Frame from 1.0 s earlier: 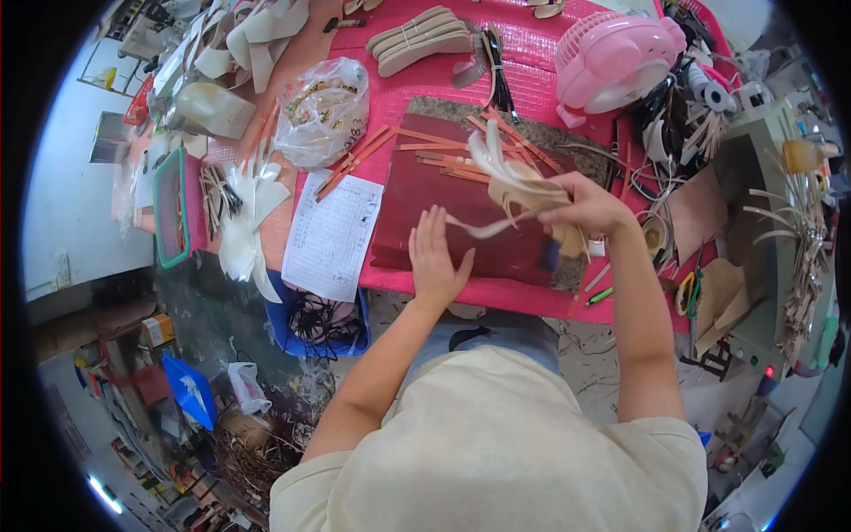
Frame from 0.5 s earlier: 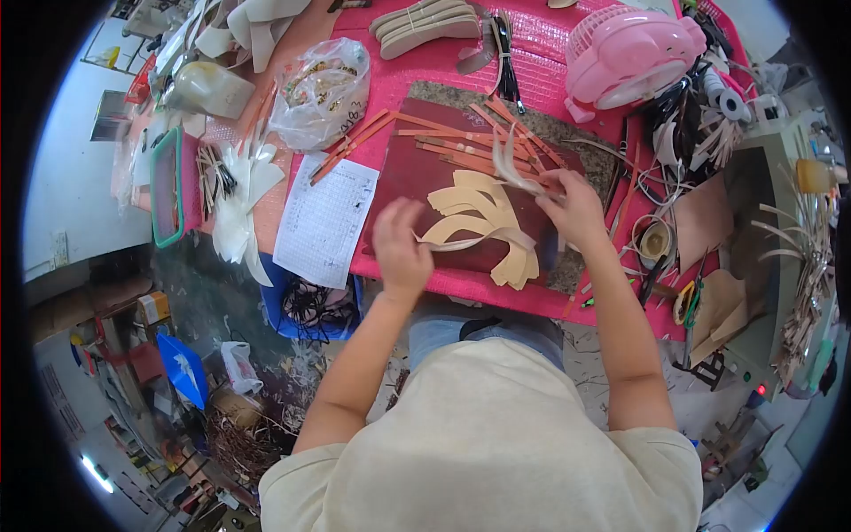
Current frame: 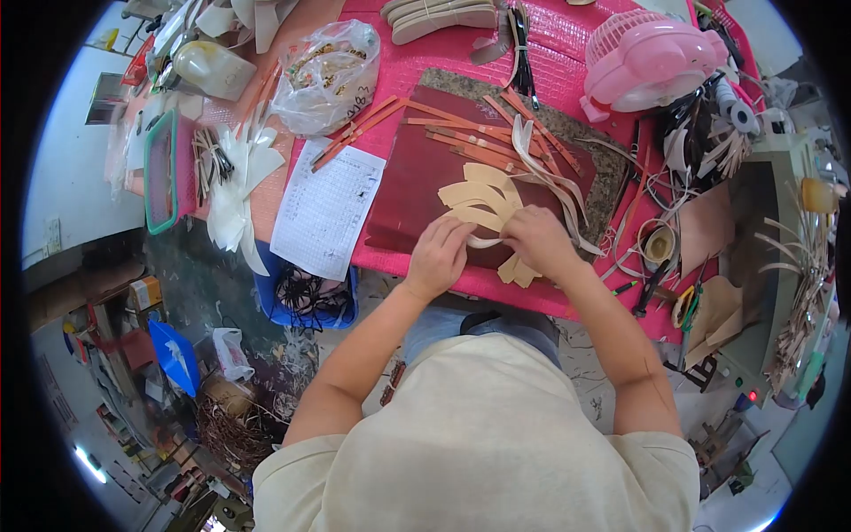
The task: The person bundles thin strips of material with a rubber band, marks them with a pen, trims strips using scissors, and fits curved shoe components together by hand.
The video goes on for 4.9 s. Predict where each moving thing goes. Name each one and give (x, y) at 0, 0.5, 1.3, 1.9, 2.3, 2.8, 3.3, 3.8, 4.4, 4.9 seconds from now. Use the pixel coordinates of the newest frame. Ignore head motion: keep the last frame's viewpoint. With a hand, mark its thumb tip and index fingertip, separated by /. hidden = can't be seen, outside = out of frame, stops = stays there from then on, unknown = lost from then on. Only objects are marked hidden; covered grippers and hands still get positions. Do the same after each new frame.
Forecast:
curved beige strip: (492, 242) (562, 291) (488, 235) (483, 213) (482, 212) (484, 207) (489, 205) (470, 200) (481, 207) (483, 209)
bunch of flat tan curved pieces: (492, 209) (497, 213) (501, 227) (501, 227) (501, 227) (501, 227) (501, 227) (490, 212) stops
left hand: (462, 243)/(469, 225) (493, 245)/(477, 208) (454, 272)/(431, 226) (463, 269)/(436, 215) (470, 259)/(444, 202) (489, 266)/(466, 199) (493, 271)/(489, 204) (491, 276)/(485, 209) (497, 282)/(512, 218) (497, 268)/(507, 215)
right hand: (511, 241)/(509, 232) (527, 242)/(526, 233) (438, 205)/(449, 209) (467, 202)/(477, 210) (469, 201)/(481, 205) (502, 226)/(509, 236) (513, 225)/(527, 235) (499, 222)/(511, 224) (520, 239)/(523, 250) (524, 248)/(537, 261)

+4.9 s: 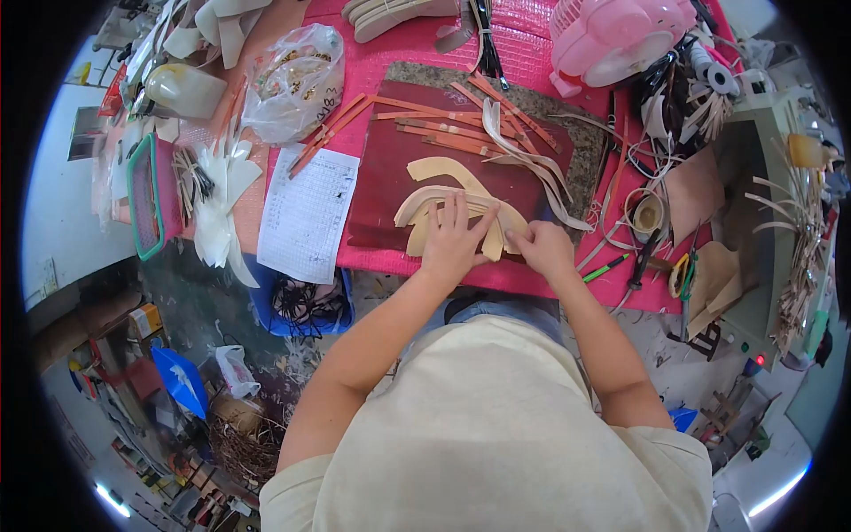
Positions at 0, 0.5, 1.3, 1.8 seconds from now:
curved beige strip: (467, 198) (480, 218) (530, 248) (597, 166)
left hand: (486, 256)/(491, 201) (461, 232)/(447, 221) (530, 263)/(529, 250) (526, 185)/(513, 152)
right hand: (512, 232)/(527, 244) (516, 239)/(532, 231) (550, 265)/(544, 257) (620, 192)/(617, 195)

